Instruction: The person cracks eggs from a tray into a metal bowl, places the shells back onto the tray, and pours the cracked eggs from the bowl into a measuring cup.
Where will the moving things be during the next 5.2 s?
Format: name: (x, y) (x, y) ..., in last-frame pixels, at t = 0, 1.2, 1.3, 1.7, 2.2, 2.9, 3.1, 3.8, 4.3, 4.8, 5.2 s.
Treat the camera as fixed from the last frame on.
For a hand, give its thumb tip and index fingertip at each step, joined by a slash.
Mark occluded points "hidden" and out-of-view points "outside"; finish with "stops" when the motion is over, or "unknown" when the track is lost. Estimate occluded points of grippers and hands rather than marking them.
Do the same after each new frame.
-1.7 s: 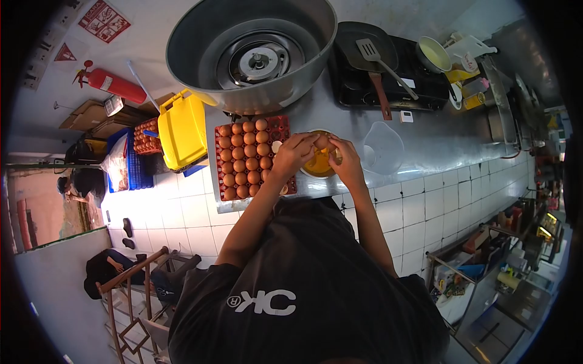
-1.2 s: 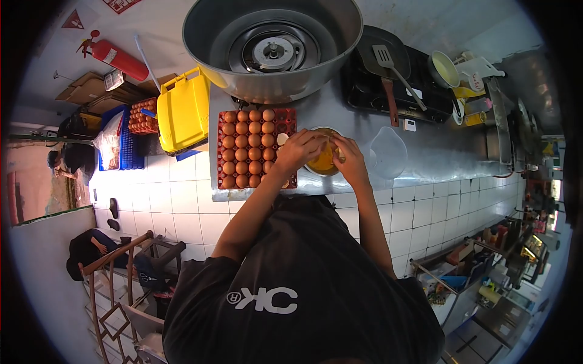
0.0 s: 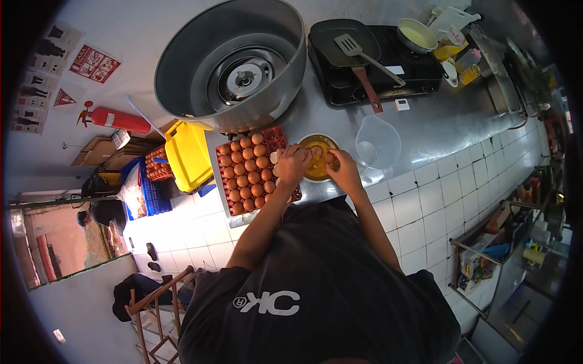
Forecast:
small metal bowl: (317, 157) (317, 157) (317, 157) (317, 157) (317, 157) (317, 157) (319, 158) (380, 131) (389, 128) (387, 134) (420, 131)
brown egg: (332, 161) (323, 154) (317, 159) (314, 158) (276, 144) (267, 146) stops
brown egg: hidden hidden hidden hidden hidden (262, 190) (263, 186) (276, 182) (279, 182) (284, 182) (284, 181)
left hand: (310, 153)/(306, 153) (308, 160)/(302, 160) (309, 164)/(303, 163) (307, 163)/(300, 164) (262, 172)/(260, 167) (262, 179)/(269, 176) (263, 175)/(270, 173) (275, 170)/(284, 168) (279, 170)/(287, 168) (284, 170)/(292, 168) (285, 171)/(293, 169)
right hand: (328, 166)/(330, 151) (323, 164)/(331, 149) (317, 168)/(322, 152) (313, 167)/(318, 151) (275, 151)/(276, 137) (329, 169)/(336, 167) (332, 167)/(340, 159) (397, 151)/(402, 136) (410, 144)/(418, 129) (410, 150)/(416, 134) (440, 149)/(458, 147)

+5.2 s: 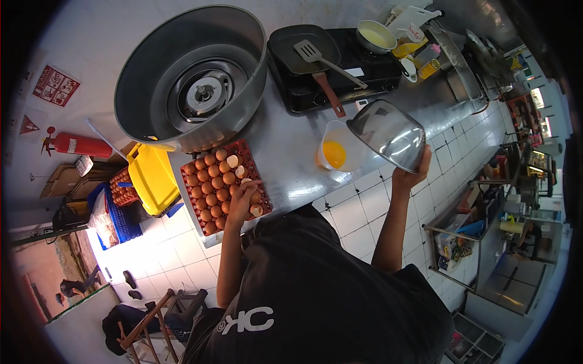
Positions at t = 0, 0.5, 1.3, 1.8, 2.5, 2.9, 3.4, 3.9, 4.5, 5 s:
small metal bowl: (388, 135) (365, 137) (363, 136) (361, 138) (384, 130) (385, 141) (372, 128) (283, 164) (288, 163) (288, 163)
brown egg: (254, 196) (252, 197) (254, 199) (256, 197) (253, 199) (254, 199) (250, 198) (221, 206) (212, 222) (215, 219)
left hand: (254, 185)/(262, 182) (250, 186)/(258, 183) (253, 187)/(260, 185) (254, 186)/(262, 185) (251, 187)/(259, 185) (251, 187)/(259, 185) (248, 187)/(255, 184) (217, 196)/(223, 190) (204, 214)/(210, 207) (209, 211)/(215, 204)
right hand: (407, 149)/(426, 145) (386, 154)/(397, 141) (383, 151)/(394, 139) (384, 155)/(392, 141) (389, 150)/(394, 142) (389, 158)/(389, 154) (380, 152)/(378, 149) (299, 176)/(298, 170) (261, 179)/(255, 171) (236, 166)/(233, 155)

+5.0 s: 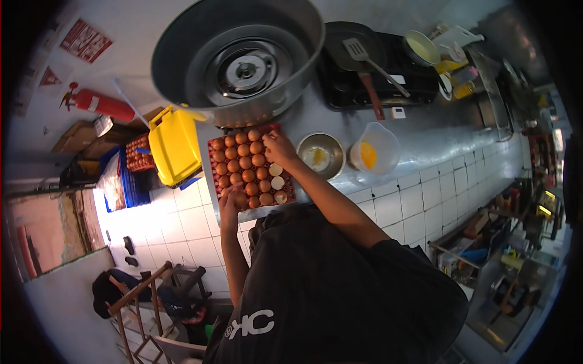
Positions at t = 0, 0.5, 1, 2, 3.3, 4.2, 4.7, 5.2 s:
brown egg: (239, 199) (242, 209) (229, 207) (309, 162) (311, 162) (318, 157) stops
brown egg: (267, 198) (266, 198) (264, 198) (317, 156) (323, 162) (334, 161) (331, 163) (326, 165)
left hand: (234, 190)/(241, 184) (237, 202)/(244, 198) (215, 200)/(225, 194) (302, 144)/(317, 151) (307, 155)/(315, 144) (320, 160)/(318, 147) (320, 165)/(317, 151) (319, 165)/(316, 152)
right hand: (268, 149)/(267, 137) (257, 185)/(258, 181) (262, 199)/(263, 199) (318, 165)/(317, 148) (318, 162)/(316, 158) (323, 160)/(321, 149) (321, 165)/(324, 152) (318, 168)/(322, 153)

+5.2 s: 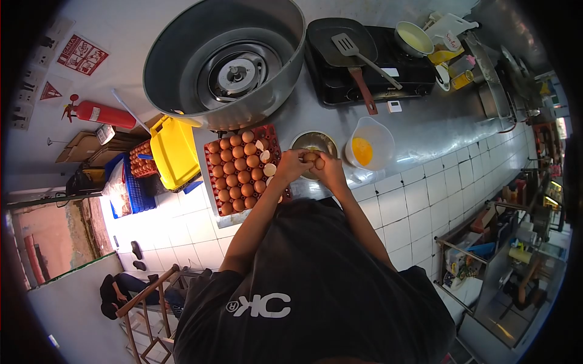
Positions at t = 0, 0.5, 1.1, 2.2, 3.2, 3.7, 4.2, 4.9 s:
brown egg: (310, 157) (310, 155) (310, 150) (284, 162) (260, 132) stops
brown egg: (320, 163) (319, 163) (329, 159) (317, 159) (331, 164) (331, 161) (325, 143) (322, 154)
brown egg: (260, 187) (260, 187) (260, 187) hidden hidden (252, 180) (309, 150) (297, 152)
left hand: (311, 164)/(309, 151) (310, 162)/(308, 148) (306, 157)/(312, 142) (281, 166)/(279, 157) (262, 192)/(259, 182) (260, 180)/(251, 170) (300, 138)/(314, 141) (309, 152)/(304, 148)
right hand: (310, 167)/(314, 151) (311, 166)/(315, 150) (321, 160)/(325, 146) (305, 161)/(307, 153) (320, 160)/(321, 159) (325, 154)/(326, 148) (321, 150)/(328, 132) (328, 149)/(324, 147)

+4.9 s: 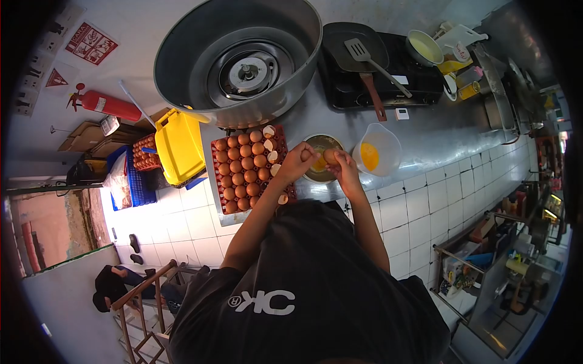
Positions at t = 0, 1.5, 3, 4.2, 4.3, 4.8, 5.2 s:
brown egg: (331, 157) (321, 157) (332, 163) (263, 201) stops
brown egg: (306, 155) hidden hidden (239, 205) (243, 198) (309, 161) (316, 163)
brown egg: (264, 174) (264, 174) (264, 174) (260, 173) (262, 169) (317, 159) (330, 156)
left hand: (318, 155)/(313, 150) (317, 162)/(316, 148) (326, 170)/(323, 160) (222, 200)/(238, 192) (227, 191)/(243, 184) (298, 144)/(318, 147) (310, 147)/(325, 150)
right hand: (336, 153)/(332, 151) (326, 163)/(329, 147) (328, 170)/(328, 153) (263, 180)/(258, 172) (263, 177)/(259, 166) (315, 168)/(320, 151) (326, 164)/(331, 151)

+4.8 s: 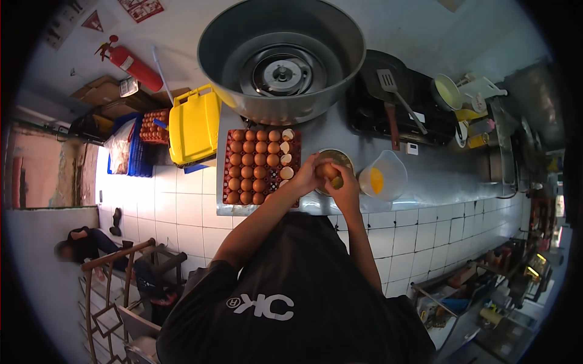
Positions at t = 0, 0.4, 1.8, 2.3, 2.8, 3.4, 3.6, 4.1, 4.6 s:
brown egg: (322, 170) (327, 175) hidden hidden hidden hidden hidden (255, 175) (235, 197)
brown egg: (331, 170) (342, 170) (336, 169) (335, 168) (337, 163) (335, 168) (334, 170) (282, 176) (272, 186)
left hand: (316, 152)/(333, 160) (326, 158)/(338, 164) (334, 174)/(335, 162) (330, 172)/(332, 159) (328, 166)/(337, 154) (328, 174)/(327, 165) (326, 177)/(326, 167) (258, 181)/(257, 169) (225, 189)/(236, 186)
right hand: (328, 178)/(336, 163) (338, 176)/(346, 165) (336, 173)/(342, 165) (337, 173)/(343, 161) (341, 175)/(344, 160) (335, 176)/(342, 163) (332, 178)/(338, 166) (281, 182)/(283, 167) (273, 166)/(268, 152)

